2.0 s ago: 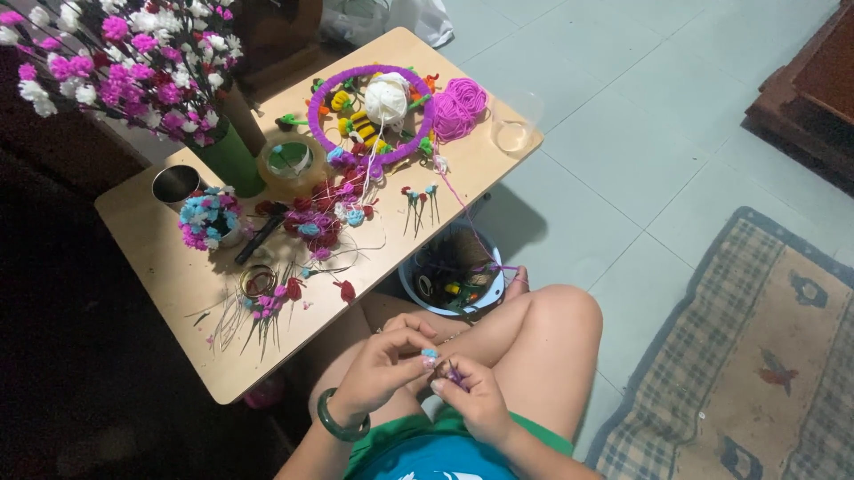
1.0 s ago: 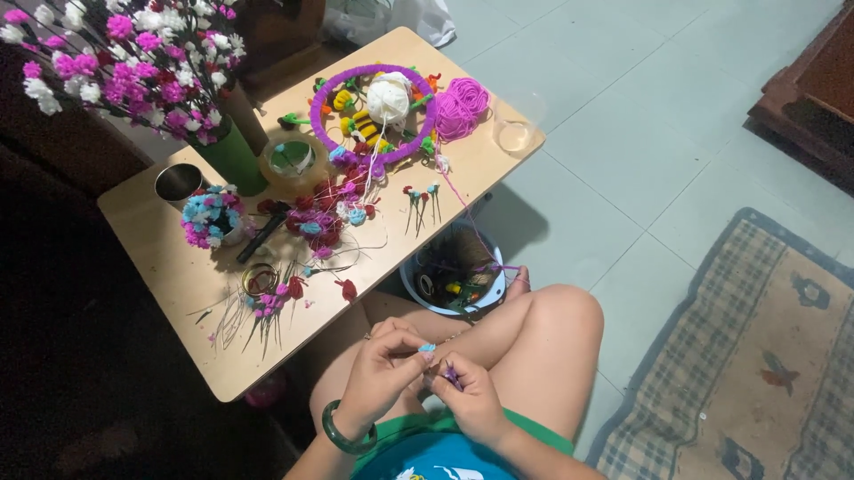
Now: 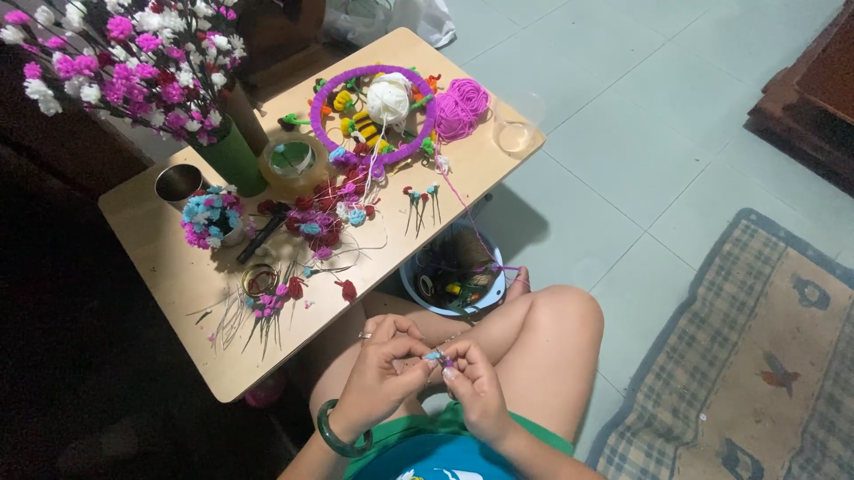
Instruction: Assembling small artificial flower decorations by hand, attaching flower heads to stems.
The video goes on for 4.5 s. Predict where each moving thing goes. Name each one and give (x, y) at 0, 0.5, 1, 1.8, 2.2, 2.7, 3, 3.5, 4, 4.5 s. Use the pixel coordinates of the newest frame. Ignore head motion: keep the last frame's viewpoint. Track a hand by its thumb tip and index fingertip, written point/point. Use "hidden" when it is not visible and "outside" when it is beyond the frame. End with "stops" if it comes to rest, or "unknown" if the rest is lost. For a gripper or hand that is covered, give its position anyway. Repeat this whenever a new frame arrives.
purple thread snips: (448, 363) (448, 368) (450, 374) (466, 366) (455, 371) (457, 373) (453, 374) (449, 361) (447, 362) (446, 368)
left hand: (428, 368)/(431, 364) (429, 374)/(432, 371) (428, 377)/(427, 375) (429, 366)/(436, 363) (389, 317)/(405, 317) (426, 359)/(432, 349) (431, 359)/(437, 352) (426, 358)/(430, 355) (429, 366)/(434, 362) (428, 374)/(428, 372)
right hand: (448, 373)/(441, 356) (445, 377)/(440, 364) (444, 382)/(439, 371) (454, 372)/(443, 353) (437, 379)/(436, 379) (437, 377)/(438, 375) (440, 382)/(434, 376) (449, 371)/(442, 355) (444, 370)/(439, 357) (444, 374)/(438, 367)

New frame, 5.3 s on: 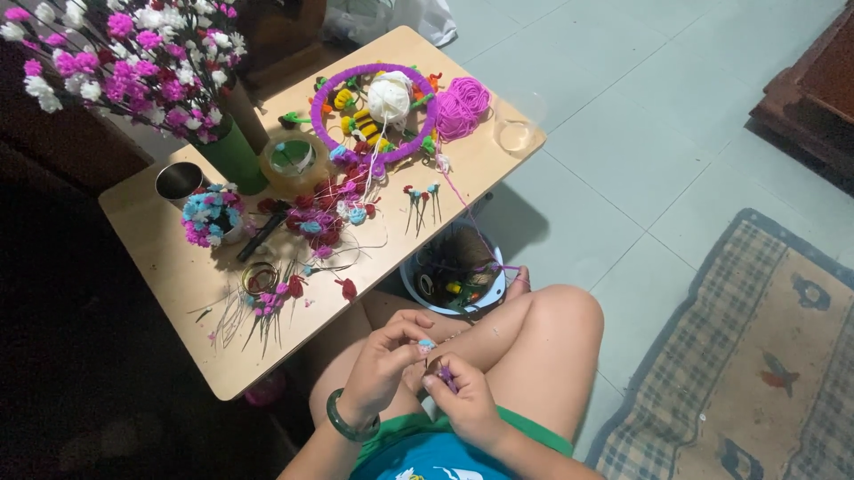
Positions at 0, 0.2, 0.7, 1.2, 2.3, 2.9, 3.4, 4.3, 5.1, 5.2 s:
small blue yarn flower on wire stem: (426, 347) (426, 344) (424, 343) (426, 351) (429, 373) (427, 378) (426, 350) (428, 348) (431, 363) (432, 363)
left hand: (421, 352)/(429, 349) (401, 326)/(407, 323) (431, 355)/(437, 347) (431, 363)/(425, 363) (432, 380)/(419, 383) (429, 388)/(410, 388) (427, 360)/(427, 356) (426, 358)/(430, 352) (437, 370)/(430, 370) (432, 371)/(428, 371)
right hand: (429, 381)/(427, 382) (434, 380)/(433, 379) (435, 376)/(434, 373) (449, 379)/(431, 360) (444, 385)/(439, 374) (441, 391)/(434, 387) (434, 383)/(430, 375) (433, 377)/(440, 381) (443, 379)/(438, 360) (442, 379)/(438, 362)

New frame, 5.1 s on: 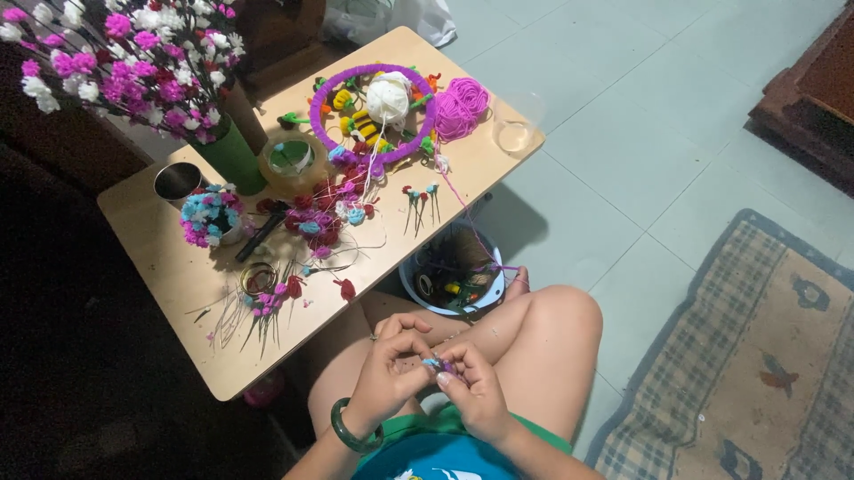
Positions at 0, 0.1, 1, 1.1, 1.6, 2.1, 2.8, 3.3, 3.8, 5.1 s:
small blue yarn flower on wire stem: (431, 363) (432, 363) (427, 370) (428, 370) (424, 372) (420, 342) (420, 339) (428, 338) (428, 351) (432, 366)
purple thread snips: (450, 369) (450, 369) (453, 380) (453, 380) (451, 382) (449, 371) (454, 371) (458, 367) (457, 356) (472, 367)
left hand: (437, 370)/(430, 370) (432, 371)/(428, 371) (431, 379)/(425, 378) (430, 380)/(425, 379) (423, 383)/(421, 378) (420, 352)/(420, 347) (410, 332)/(419, 325) (433, 356)/(432, 340) (427, 360)/(432, 360) (427, 376)/(431, 377)
right hand: (443, 379)/(438, 360) (442, 379)/(438, 362) (445, 387)/(440, 370) (444, 385)/(439, 372) (442, 387)/(435, 376) (441, 383)/(438, 364) (433, 373)/(435, 381) (441, 372)/(432, 366) (462, 368)/(450, 351) (461, 371)/(453, 359)

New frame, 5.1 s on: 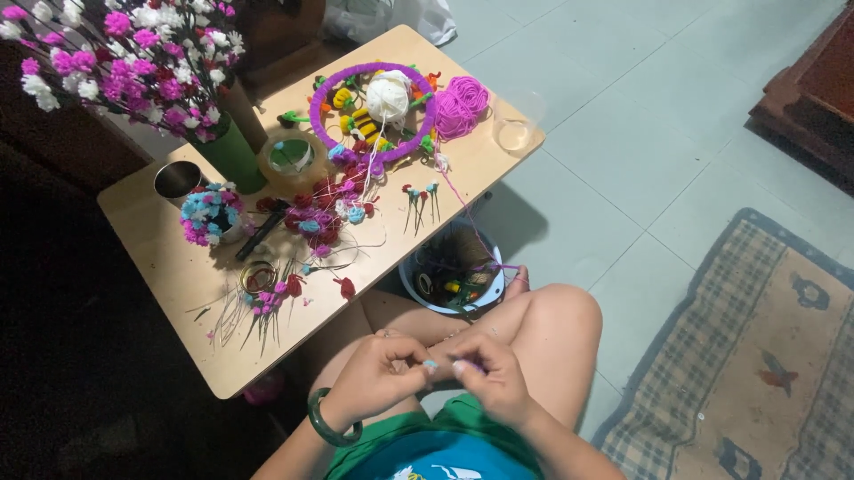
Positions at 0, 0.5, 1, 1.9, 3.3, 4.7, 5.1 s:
small blue yarn flower on wire stem: (431, 365) (428, 339) (430, 343) (440, 339) (439, 386) (428, 337) (429, 338)
purple thread snips: (471, 367) (460, 370) (458, 373) (472, 353) (496, 337) (480, 350) (485, 345)
left hand: (426, 375)/(430, 377) (401, 324)/(409, 316) (428, 359)/(440, 342) (432, 353)/(440, 352) (418, 380)/(425, 374) (401, 361)/(410, 346) (402, 363)/(413, 350)
right hand: (461, 371)/(453, 358) (439, 376)/(441, 380) (437, 378)/(439, 382) (445, 358)/(438, 327) (471, 335)/(480, 293) (447, 360)/(471, 278) (451, 353)/(488, 273)

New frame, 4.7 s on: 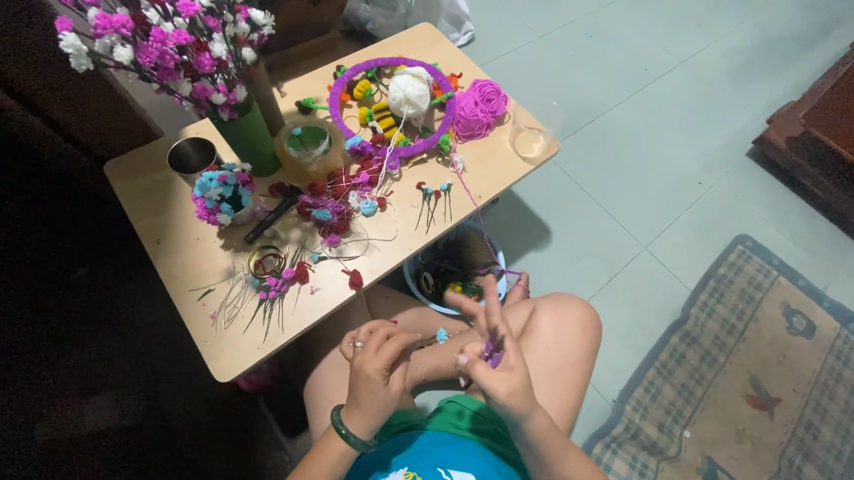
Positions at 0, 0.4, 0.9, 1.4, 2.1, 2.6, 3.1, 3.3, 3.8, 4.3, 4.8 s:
small blue yarn flower on wire stem: (440, 336) (440, 336) (437, 332) (442, 336) (440, 341) (445, 351) (449, 350) (449, 349) (428, 343) (422, 340) (430, 352)
purple thread snips: (494, 352) (499, 347) (494, 351) (497, 321) (489, 339) (483, 347) (484, 339) (483, 338) (482, 331) (462, 356) (457, 361)
left hand: (412, 357)/(422, 343) (412, 360)/(424, 347) (421, 360)/(427, 354) (427, 374)/(432, 372) (428, 375)/(431, 369) (430, 378)/(433, 373) (437, 387)/(439, 381) (441, 386)/(441, 355) (421, 361)/(424, 339) (416, 349)/(425, 347) (422, 360)/(431, 358)
right hand: (460, 360)/(488, 280) (464, 353)/(506, 276) (459, 356)/(489, 286) (470, 314)/(496, 273) (456, 347)/(484, 286) (448, 356)/(471, 293) (453, 349)/(467, 297) (453, 347)/(466, 296) (466, 326)/(464, 302) (463, 343)/(443, 333) (447, 372)/(443, 351)

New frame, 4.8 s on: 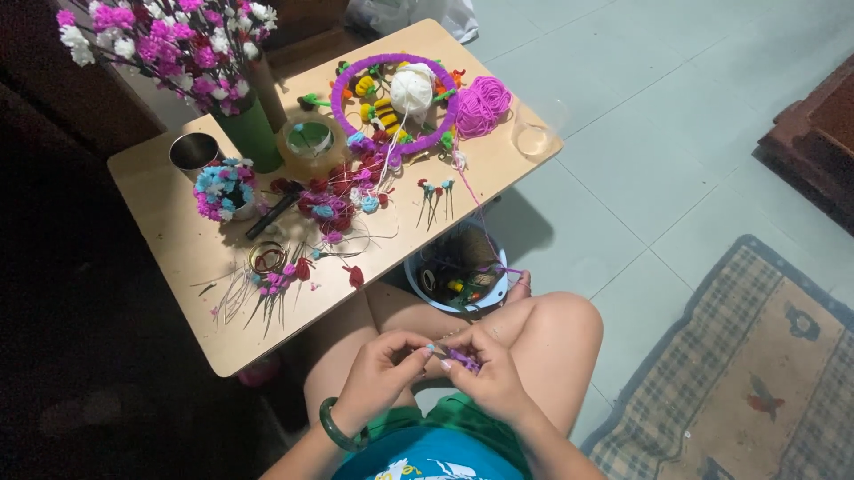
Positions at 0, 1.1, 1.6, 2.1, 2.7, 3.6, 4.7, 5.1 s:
purple thread snips: (459, 357) (476, 357) (458, 357) (458, 356) (453, 359) (451, 365) (459, 371) (455, 372)
left hand: (425, 356)/(433, 355) (432, 363)/(442, 361) (425, 338)/(435, 330) (429, 358)/(430, 343) (428, 364)/(432, 360) (432, 371)/(436, 366) (430, 361)/(436, 356) (429, 359)/(433, 354)
right hand: (449, 368)/(445, 348) (464, 362)/(457, 344) (433, 366)/(435, 364) (436, 367)/(445, 371) (455, 368)/(445, 351) (448, 377)/(447, 362) (437, 375)/(443, 374) (434, 380)/(440, 379)

